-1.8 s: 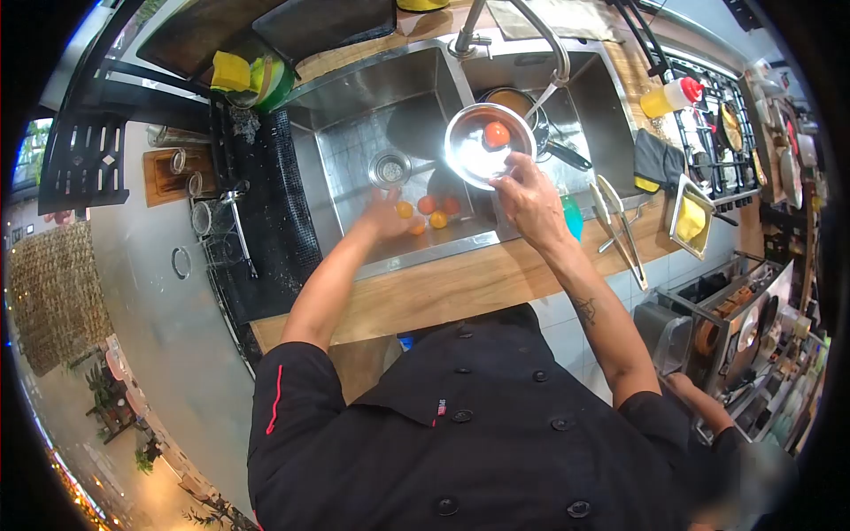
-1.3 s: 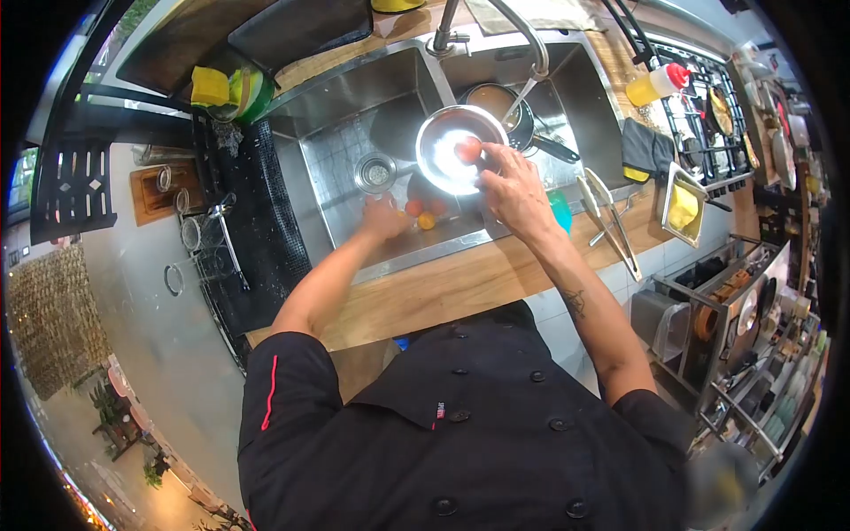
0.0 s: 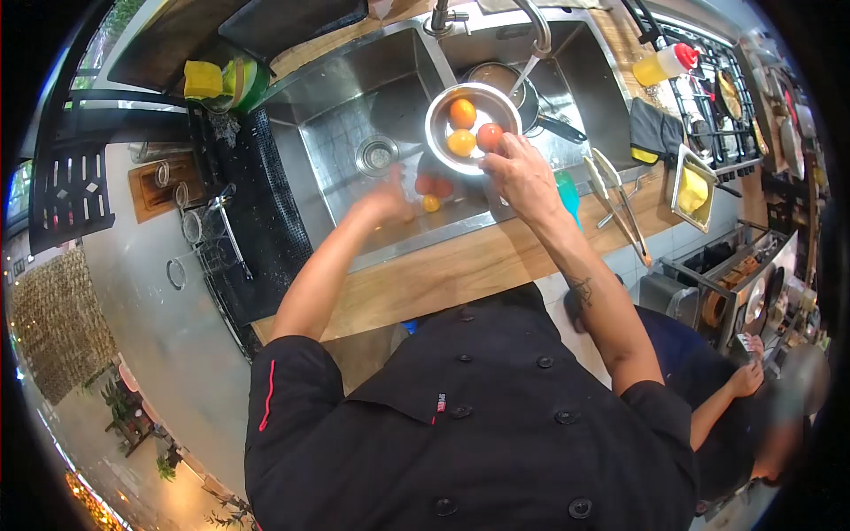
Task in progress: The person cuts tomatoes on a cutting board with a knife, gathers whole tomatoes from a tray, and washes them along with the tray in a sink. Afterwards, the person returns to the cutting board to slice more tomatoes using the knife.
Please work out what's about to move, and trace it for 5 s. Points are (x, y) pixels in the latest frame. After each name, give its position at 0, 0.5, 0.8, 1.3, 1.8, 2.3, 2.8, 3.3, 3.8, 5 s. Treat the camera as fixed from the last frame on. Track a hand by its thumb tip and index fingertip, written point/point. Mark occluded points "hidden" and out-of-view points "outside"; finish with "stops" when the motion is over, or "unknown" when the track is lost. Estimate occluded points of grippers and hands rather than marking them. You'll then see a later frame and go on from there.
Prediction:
small steel bowl: (473, 127) (475, 127) (475, 128) (482, 128) (477, 126) (511, 58) (416, 106) (401, 101) (451, 138) (606, 242)
orange and yellow tomato pair: (462, 127) (464, 127) (465, 126) (470, 130) (463, 126) hidden hidden hidden (438, 128) (605, 221)
red and yellow tomato pair: (428, 194) (420, 158) (412, 123) (500, 123) hidden hidden hidden hidden (471, 141) (616, 257)
whole red tomato: (442, 189) (442, 189) (442, 189) (442, 189) (442, 189) (442, 189) (442, 189) (442, 189) hidden (605, 263)
left hand: (422, 200)/(397, 163) (431, 196)/(408, 172) (437, 143)/(405, 106) (472, 183)/(470, 156) (443, 134)/(449, 141) (500, 56)/(497, 61) (478, 78)/(437, 62) (386, 96)/(385, 93) (405, 153)/(413, 140) (524, 67)/(522, 81)
right hand: (495, 169)/(487, 165) (494, 171)/(489, 167) (493, 172)/(487, 166) (494, 167)/(490, 160) (490, 161)/(484, 136) (502, 75)/(513, 46) (470, 81)/(433, 71) (401, 93)/(404, 80) (484, 128)/(480, 123) (638, 258)/(632, 238)

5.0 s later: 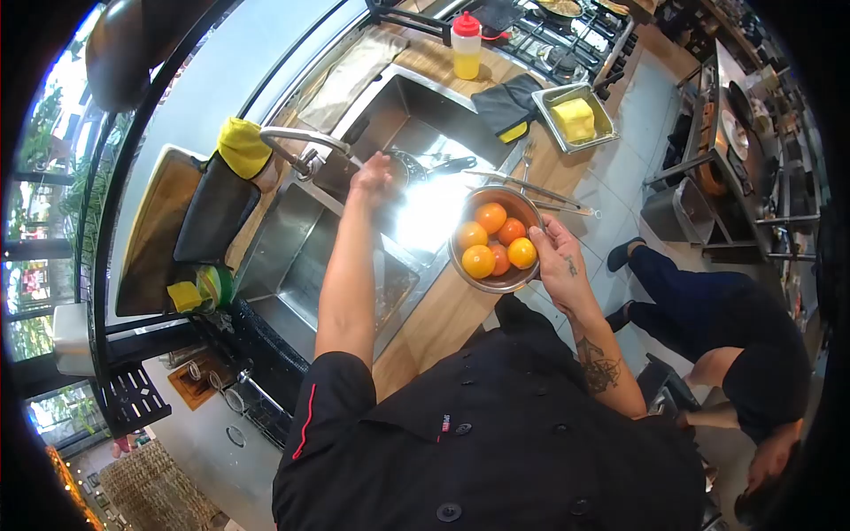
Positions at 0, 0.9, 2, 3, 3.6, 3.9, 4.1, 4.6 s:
small steel bowl: (497, 239) (537, 230) (637, 260) (770, 336) (797, 330) (806, 315) (809, 312) hidden
orange and yellow tomato pair: (482, 226) (524, 218) (645, 248) hidden (796, 326) (804, 310) (808, 307) hidden
red and yellow tomato pair: (517, 243) (557, 233) (653, 274) hidden (795, 336) (802, 321) (807, 317) hidden
whole red tomato: (498, 259) (543, 248) (641, 277) hidden (789, 332) (800, 316) (805, 313) hidden
left hand: (379, 151)/(387, 161) (366, 173)/(356, 170) (410, 196)/(400, 207) (699, 223)/(699, 218) (772, 292)/(768, 286) (810, 311)/(810, 302) (810, 296)/(809, 292) (808, 281)/(806, 278)
right hand: (533, 228)/(520, 216) (573, 217)/(561, 207) (665, 272)/(657, 264) (770, 347)/(766, 347) (796, 341)/(795, 338) (805, 324)/(803, 321) (809, 320)/(807, 318) unknown

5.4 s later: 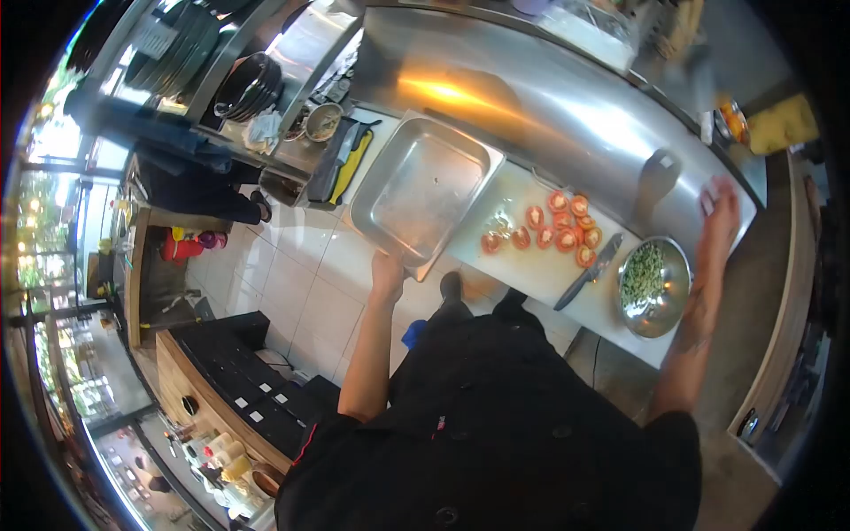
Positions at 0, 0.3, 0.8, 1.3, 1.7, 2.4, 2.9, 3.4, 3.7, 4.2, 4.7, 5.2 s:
rectangular steel tray: (424, 191) (355, 234) (211, 324) (145, 320) (115, 315) (122, 278) hidden hidden hidden hidden hidden hidden
kitchen knife: (588, 271) (588, 271) (588, 271) (588, 271) (588, 271) (588, 271) (588, 271) (588, 271) (588, 271) (588, 271) (598, 265) (596, 290)
left hand: (399, 244)/(402, 240) (317, 296)/(317, 285) (204, 364)/(209, 362) (155, 352)/(160, 350) (125, 327)/(128, 327) (131, 280)/(130, 283) (154, 259)/(154, 257) (227, 271)/(231, 276) (300, 262)/(302, 258) (438, 266)/(444, 248) (491, 232)/(486, 224) (534, 246)/(539, 224)
right hand: (721, 187)/(717, 179) (461, 199)/(455, 200) (209, 284)/(221, 291) (139, 282)/(146, 291) (132, 276)/(141, 284) (164, 275)/(174, 275) (239, 311)/(245, 318) (286, 337)/(289, 340) (336, 352)/(335, 354) (464, 360)/(476, 361) (569, 290)/(597, 284) (582, 309)/(597, 305)

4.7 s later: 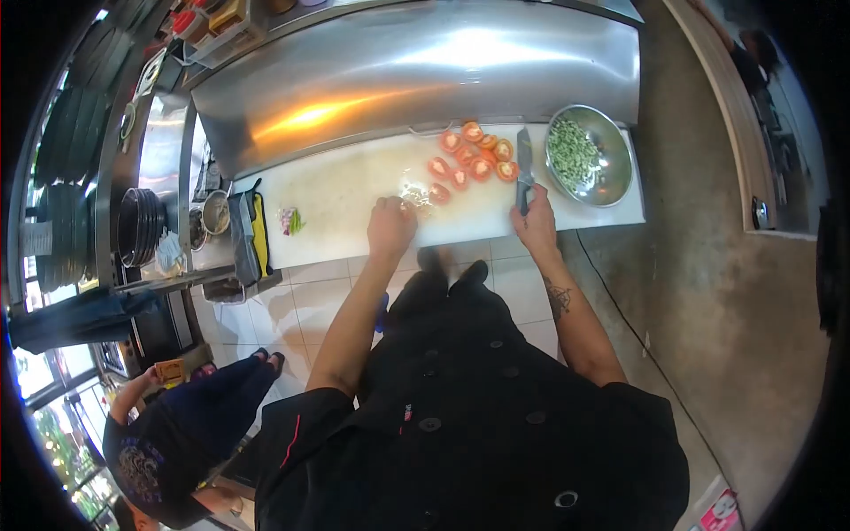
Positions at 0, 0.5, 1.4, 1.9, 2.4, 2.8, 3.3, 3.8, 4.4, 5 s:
kitchen knife: (523, 170) (537, 193) (548, 221) (558, 211) (553, 199) (546, 199) (542, 195) (533, 192) (529, 205) (520, 202)
red tomato half: (506, 171) (506, 171) (520, 170) (524, 180) (528, 189) (531, 188) (531, 187) (534, 190) (539, 184) (539, 184)
red tomato half: (481, 169) (481, 169) (481, 169) (481, 169) (481, 169) (481, 169) (481, 169) (481, 169) (482, 166) (495, 191)
left hand: (407, 207)/(399, 204) (452, 193)/(443, 171) (545, 183)/(527, 158) (529, 175)/(524, 159) (531, 198)/(528, 183) (537, 197)/(526, 185) (538, 195)/(525, 187) (535, 200)/(523, 190) (486, 178)/(485, 161) (507, 200)/(491, 185)
right hand: (512, 208)/(533, 187) (535, 218)/(546, 205) (560, 233)/(558, 215) (568, 233)/(572, 227) (565, 221)/(569, 216) (562, 221)/(563, 214) (559, 223)/(561, 216) (547, 217)/(552, 218) (549, 228)/(555, 227) (540, 226)/(545, 224)

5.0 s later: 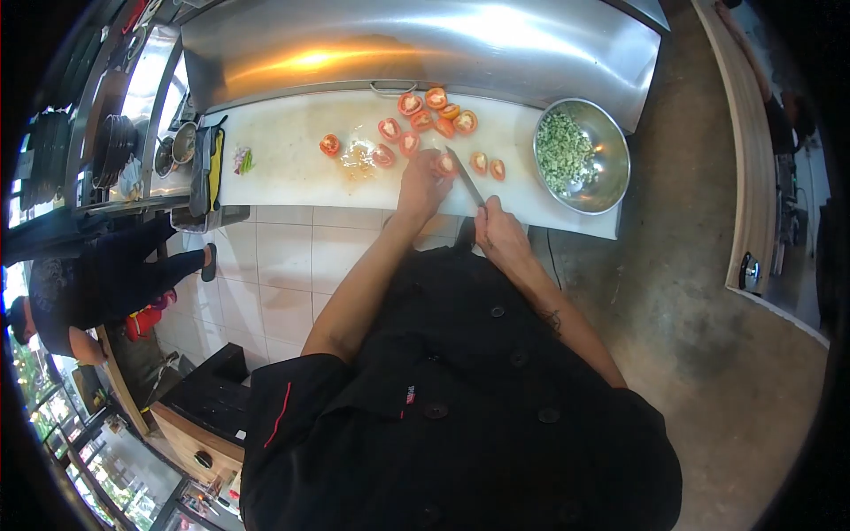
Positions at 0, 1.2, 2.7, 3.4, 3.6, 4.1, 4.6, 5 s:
red tomato half: (445, 165) (448, 160) (478, 154) stops
orange tomato half: (465, 122) (465, 122) hidden (441, 172) (444, 173) (447, 173) (448, 171) (452, 159)
left hand: (453, 177)/(440, 157) (446, 173)/(431, 155) (473, 125)/(471, 116) (446, 183)/(433, 165) (448, 184)/(435, 165) (451, 184)/(436, 170) (450, 183)/(436, 172) (443, 173)/(428, 148)

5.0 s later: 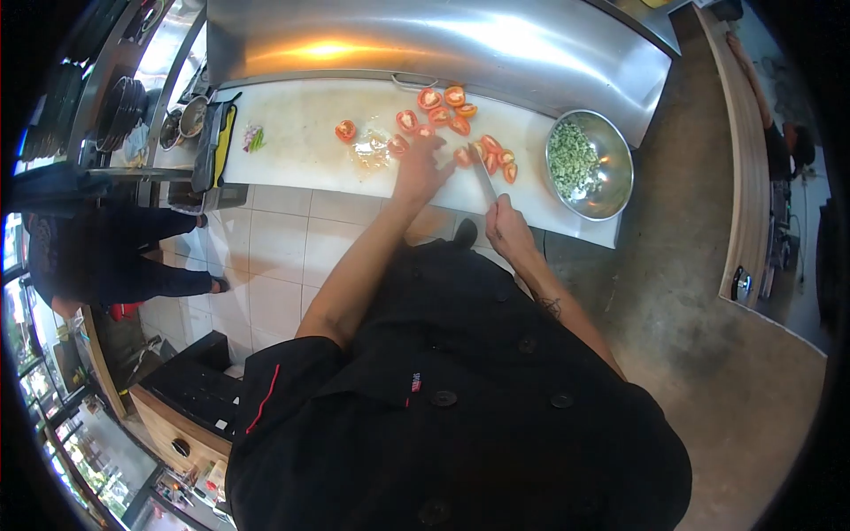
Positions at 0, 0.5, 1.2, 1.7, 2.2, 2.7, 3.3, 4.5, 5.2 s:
kitchen knife: (483, 178) (478, 168) (464, 188) (479, 174) (468, 179) (468, 182) (458, 171) (466, 182) (456, 183)
red tomato half: (460, 125) (460, 125) (463, 131) (455, 170) (450, 173) (452, 173) (454, 169) (468, 164) (468, 164)
red tomato half: (425, 133) (425, 133) (425, 133) (425, 133) (425, 133) (425, 133) (425, 133) (441, 163) (440, 164)
left hand: (457, 168)/(444, 143) (468, 170)/(464, 153) (469, 127)/(452, 111) (458, 179)/(452, 164) (457, 184)/(449, 162) (459, 182)/(450, 167) (456, 182)/(451, 165) (450, 172)/(437, 155) (443, 175)/(436, 158)
right hand: (491, 206)/(499, 210) (486, 200)/(494, 201) (471, 212)/(480, 211) (489, 208)/(495, 207) (478, 213)/(485, 213) (478, 218)/(487, 214) (469, 202)/(476, 205) (477, 212)/(484, 214) (464, 212)/(471, 212)

